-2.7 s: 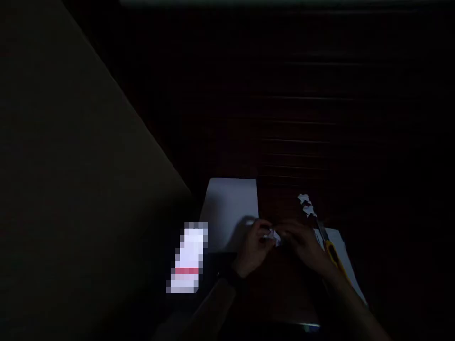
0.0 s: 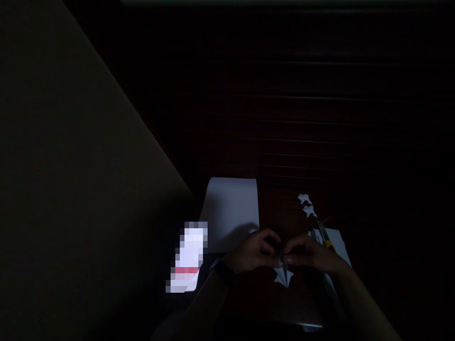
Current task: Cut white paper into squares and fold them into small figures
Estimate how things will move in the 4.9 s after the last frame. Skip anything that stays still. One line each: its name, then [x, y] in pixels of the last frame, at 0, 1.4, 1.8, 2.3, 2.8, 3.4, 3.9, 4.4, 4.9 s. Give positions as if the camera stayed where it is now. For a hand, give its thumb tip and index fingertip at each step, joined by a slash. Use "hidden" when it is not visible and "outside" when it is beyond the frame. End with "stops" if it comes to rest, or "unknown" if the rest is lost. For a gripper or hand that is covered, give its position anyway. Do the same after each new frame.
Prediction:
small white folded paper figure: [283, 271] [272, 238] [271, 236] stops
left hand: [282, 268]/[281, 245] [273, 244]/[275, 234] [275, 242]/[277, 237] [273, 239]/[273, 234] [272, 239]/[275, 234] [270, 239]/[277, 237] [275, 242]/[279, 238] [274, 239]/[275, 236] [273, 238]/[274, 236]
right hand: [288, 261]/[285, 260] [280, 239]/[279, 237] [280, 239]/[277, 235] [279, 234]/[274, 233] [278, 236]/[274, 234] [278, 236]/[275, 235] [280, 238]/[275, 234] [282, 238]/[272, 234] [282, 234]/[275, 234]

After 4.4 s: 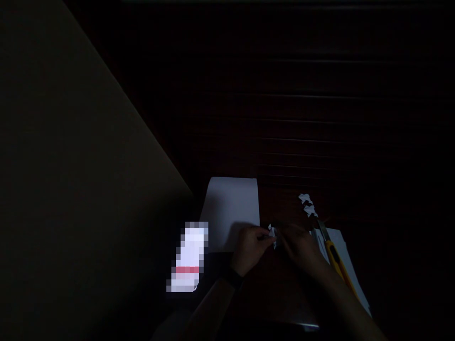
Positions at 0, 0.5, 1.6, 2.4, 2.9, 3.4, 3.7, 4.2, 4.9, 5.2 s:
small white folded paper figure: [273, 235] [272, 233] [273, 232] [271, 232] [272, 234] [274, 245] [266, 234] [267, 233] [268, 238] [267, 238]
left hand: [275, 238]/[275, 235] [273, 238]/[274, 236] [278, 238]/[275, 235] [275, 239]/[273, 235] [276, 241]/[278, 238] [273, 232]/[274, 234] [263, 224]/[264, 225] [266, 225]/[266, 227] stops
right hand: [283, 238]/[273, 234] [282, 233]/[275, 233] [281, 229]/[273, 228] [278, 234]/[269, 229] [278, 235]/[269, 233] [278, 235]/[271, 233] [280, 237]/[273, 231] [273, 242]/[268, 232] [277, 236]/[274, 239] [275, 237]/[272, 239]

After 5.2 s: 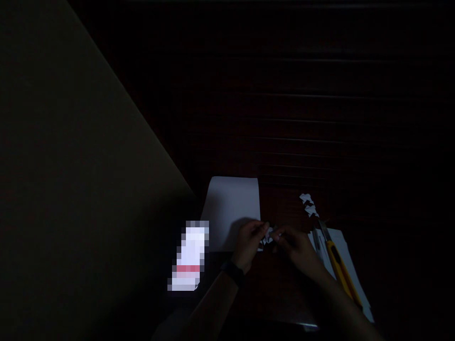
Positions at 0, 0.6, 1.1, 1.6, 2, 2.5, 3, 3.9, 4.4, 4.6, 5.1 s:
small white folded paper figure: [268, 237] [274, 228] [275, 230] [273, 227] [273, 228] [273, 225] [273, 224] [273, 224] [273, 225] [274, 228] [277, 226]
right hand: [277, 235]/[273, 237] [277, 243]/[271, 246] [276, 239]/[273, 246] [283, 233]/[275, 228] [279, 235]/[275, 228] [278, 235]/[272, 231] [279, 235]/[275, 229] [282, 242]/[274, 229] [281, 235]/[275, 228] [280, 236]/[274, 232] [279, 234]/[280, 220]

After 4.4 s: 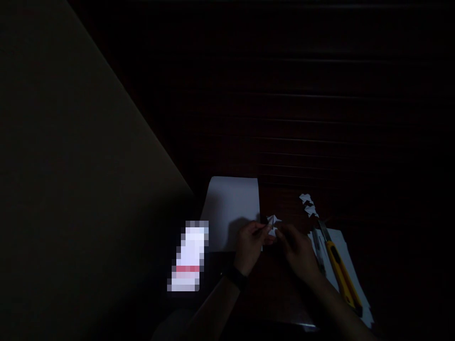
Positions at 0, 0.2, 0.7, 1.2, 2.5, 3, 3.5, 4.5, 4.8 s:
small white folded paper figure: [273, 225] [274, 228] [276, 227] [280, 236] [275, 247] [277, 246] [277, 245] [273, 240] [273, 234]
left hand: [271, 226]/[271, 230] [270, 229]/[272, 231] [273, 228]/[270, 225] [274, 228]/[275, 227] [282, 240]/[277, 241] [283, 238]/[281, 242] [279, 234]/[279, 239] [274, 232]/[275, 234] [276, 232]/[273, 221]
right hand: [281, 235]/[275, 228] [280, 237]/[274, 232] [279, 235]/[279, 220] [281, 238]/[285, 227] [275, 246]/[276, 234] [277, 248]/[275, 233] [274, 245]/[275, 229] [275, 249]/[273, 223] [275, 245]/[276, 220]

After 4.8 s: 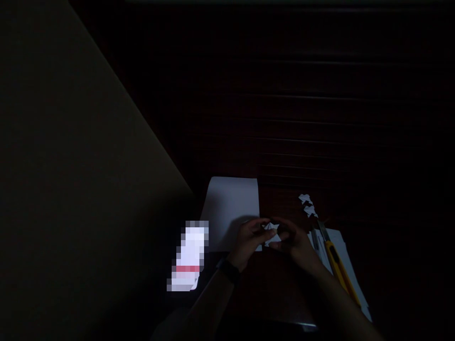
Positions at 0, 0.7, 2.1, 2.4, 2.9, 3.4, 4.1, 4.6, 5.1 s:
right hand: [274, 245]/[275, 220] [281, 234]/[278, 221] [281, 236]/[274, 237] [281, 236]/[276, 238] [280, 241]/[277, 243] [278, 238]/[277, 243] [280, 237]/[278, 230] [281, 235]/[280, 227] [286, 233]/[282, 228]

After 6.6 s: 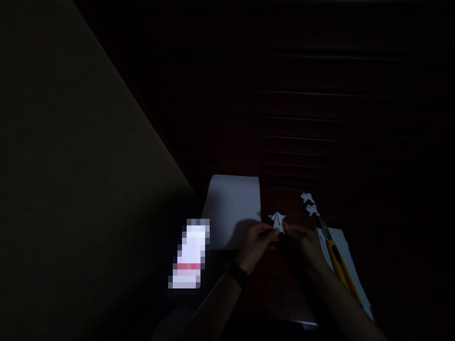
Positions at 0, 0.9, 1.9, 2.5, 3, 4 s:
small white folded paper figure: [278, 223] [279, 226] [282, 227] [271, 239] [276, 232] [274, 235]
right hand: [287, 226]/[283, 225] [281, 232]/[280, 235] [283, 232]/[281, 238] [277, 240]/[274, 245] [280, 235]/[279, 238] [283, 236]/[277, 240]

